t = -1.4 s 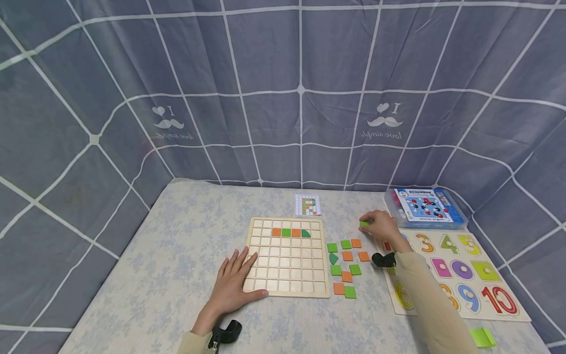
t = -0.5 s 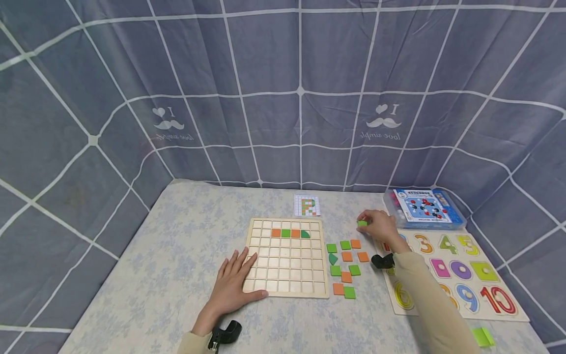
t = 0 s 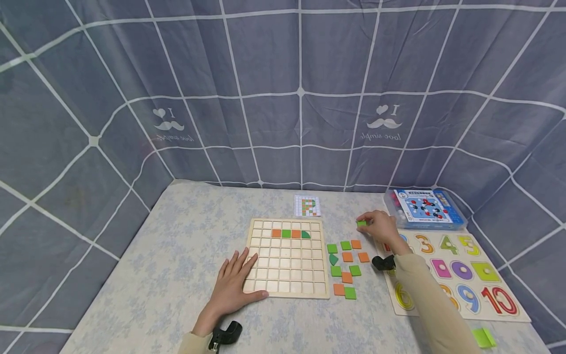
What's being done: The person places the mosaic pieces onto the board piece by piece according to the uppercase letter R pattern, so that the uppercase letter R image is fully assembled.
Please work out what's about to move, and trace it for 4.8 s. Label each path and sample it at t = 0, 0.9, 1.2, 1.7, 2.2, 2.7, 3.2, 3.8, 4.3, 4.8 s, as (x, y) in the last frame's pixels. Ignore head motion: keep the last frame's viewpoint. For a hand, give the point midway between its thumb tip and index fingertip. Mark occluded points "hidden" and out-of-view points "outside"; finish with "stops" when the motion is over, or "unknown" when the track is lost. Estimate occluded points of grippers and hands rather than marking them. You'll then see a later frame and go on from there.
light green square tile: (362, 224) (335, 221) (314, 222) (289, 230) (278, 239) stops
right hand: (355, 225) (329, 222) (309, 224) (286, 230) (275, 237) stops

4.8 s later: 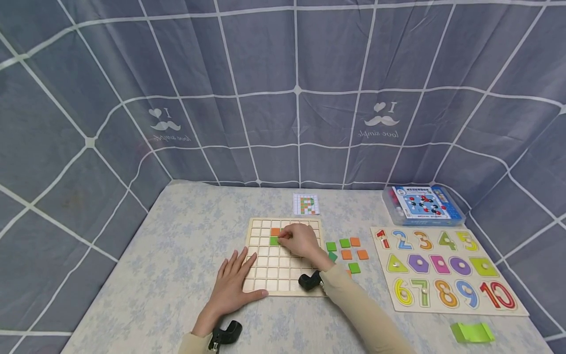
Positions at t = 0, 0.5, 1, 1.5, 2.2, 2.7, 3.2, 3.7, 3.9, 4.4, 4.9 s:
orange square tile: (355, 242) (355, 242) (355, 242) (355, 242) (355, 242) (356, 241) (356, 240) (355, 238) (355, 237) (336, 237) (299, 244)
right hand: (275, 240) (301, 228) (333, 226) (349, 234) (349, 239) (350, 241) (351, 242) (349, 238) (349, 236) (330, 238) (295, 246)

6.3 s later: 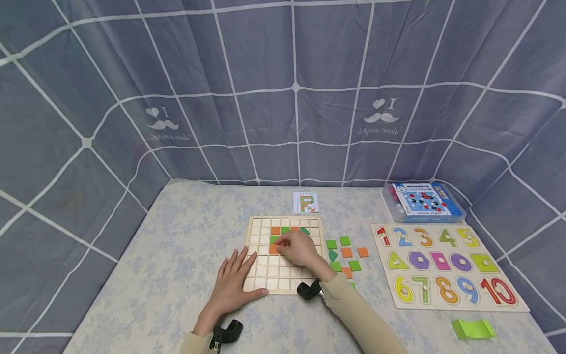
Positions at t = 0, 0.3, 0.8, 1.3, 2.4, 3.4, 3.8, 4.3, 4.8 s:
right hand: (272, 247) (272, 248) (272, 248) (273, 250) (278, 249) (326, 230) (339, 232) (341, 237) (341, 240)

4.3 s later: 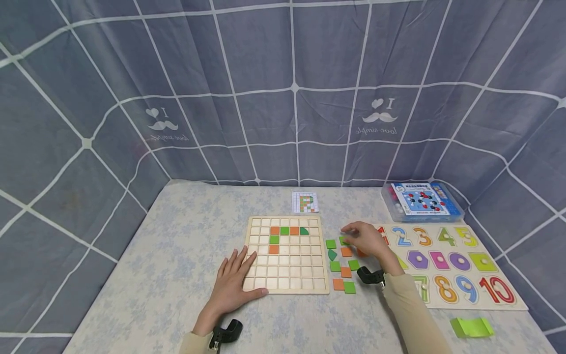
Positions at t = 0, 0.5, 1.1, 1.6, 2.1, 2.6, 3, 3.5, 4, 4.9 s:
light green square tile: (343, 240) (344, 241) (345, 240) (345, 240) (342, 238) (312, 242) (285, 253) (272, 259) stops
right hand: (340, 237) (341, 240) (341, 242) (342, 241) (338, 238) (309, 243) (284, 255) (271, 259) stops

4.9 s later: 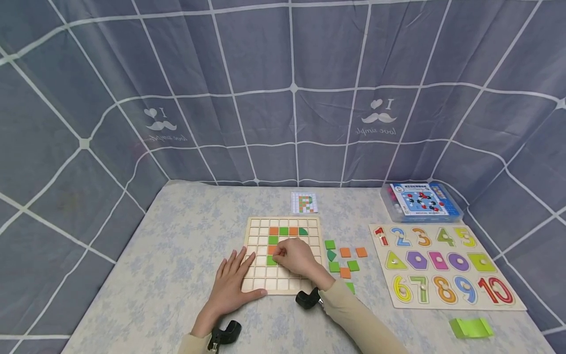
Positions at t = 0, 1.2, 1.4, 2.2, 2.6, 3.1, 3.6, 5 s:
orange square tile: (345, 253) (345, 253) (345, 253) (345, 253) (345, 252) (345, 252) (346, 252) (306, 250)
right hand: (270, 259) (290, 247) (305, 240) (342, 245) (341, 249) (340, 253) (342, 254) (299, 253)

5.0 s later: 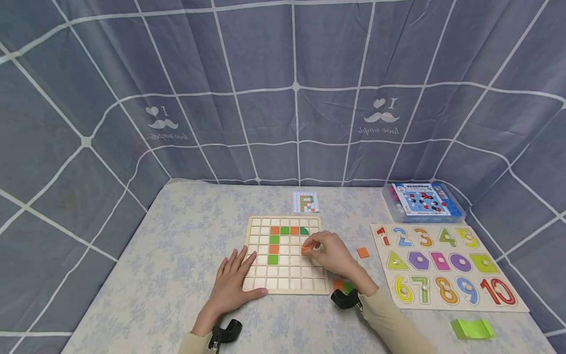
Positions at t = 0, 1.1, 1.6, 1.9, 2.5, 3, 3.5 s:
orange square tile: (307, 250) (272, 268) stops
right hand: (300, 252) (268, 270) (268, 270) (268, 269) (269, 270) (270, 270) (283, 257)

